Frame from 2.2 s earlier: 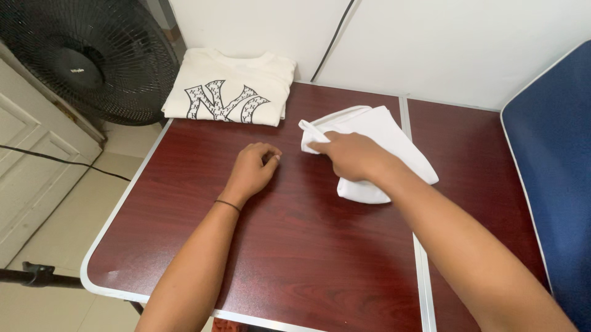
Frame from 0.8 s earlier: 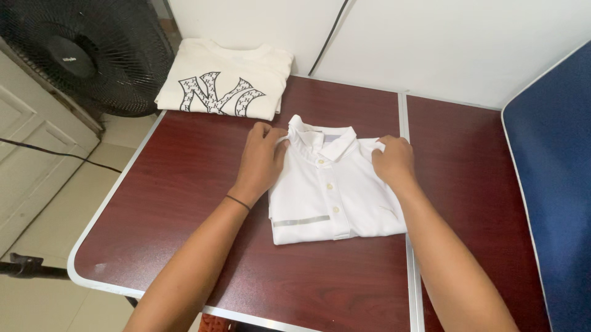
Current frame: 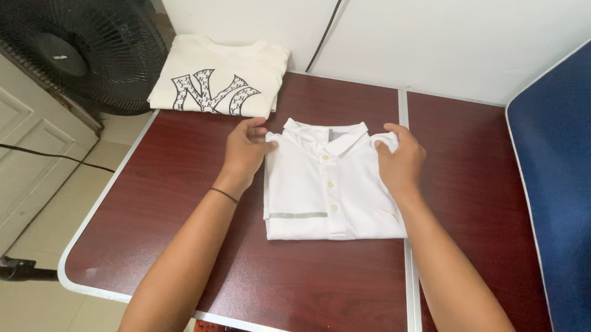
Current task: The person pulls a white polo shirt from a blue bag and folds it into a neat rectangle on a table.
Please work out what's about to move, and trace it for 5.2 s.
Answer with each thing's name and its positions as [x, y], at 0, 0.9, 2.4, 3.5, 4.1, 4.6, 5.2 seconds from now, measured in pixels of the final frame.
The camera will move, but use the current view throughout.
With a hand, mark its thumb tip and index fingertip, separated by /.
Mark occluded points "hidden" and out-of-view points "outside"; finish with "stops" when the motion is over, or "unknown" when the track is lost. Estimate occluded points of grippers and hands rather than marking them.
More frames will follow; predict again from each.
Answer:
left hand: [276, 146]/[265, 122] [275, 146]/[266, 135] [276, 161]/[257, 143] [273, 153]/[257, 137] [269, 134]/[261, 127] [286, 161]/[271, 132] [313, 208]/[292, 167]
right hand: [378, 143]/[387, 127] [379, 140]/[385, 133] [382, 155]/[403, 128] [387, 148]/[396, 127] [382, 144]/[394, 124] [378, 147]/[394, 127] [338, 194]/[345, 168]

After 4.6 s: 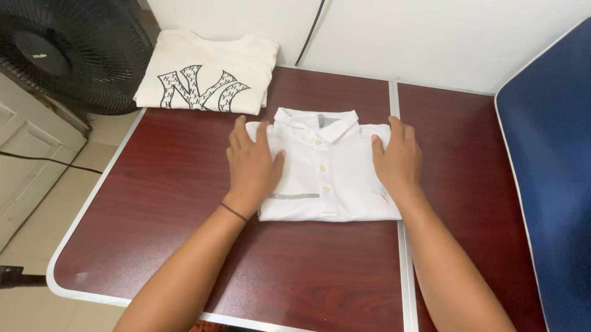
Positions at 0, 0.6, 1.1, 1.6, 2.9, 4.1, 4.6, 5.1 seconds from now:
white polo shirt: [325, 169] [321, 169] [330, 161] [327, 155] [325, 157] [244, 148] [202, 89] [197, 67]
left hand: [281, 153]/[265, 123] [309, 199]/[287, 159] [257, 172]/[231, 158] [282, 145]/[257, 145] [274, 124]/[265, 129] [181, 120]/[178, 119] [136, 61]/[132, 57] [139, 32]/[128, 23]
right hand: [375, 137]/[391, 115] [334, 185]/[341, 159] [389, 167]/[410, 162] [366, 157]/[390, 150] [378, 139]/[373, 138] [302, 123]/[304, 114] [254, 74]/[248, 56] [238, 57]/[242, 44]

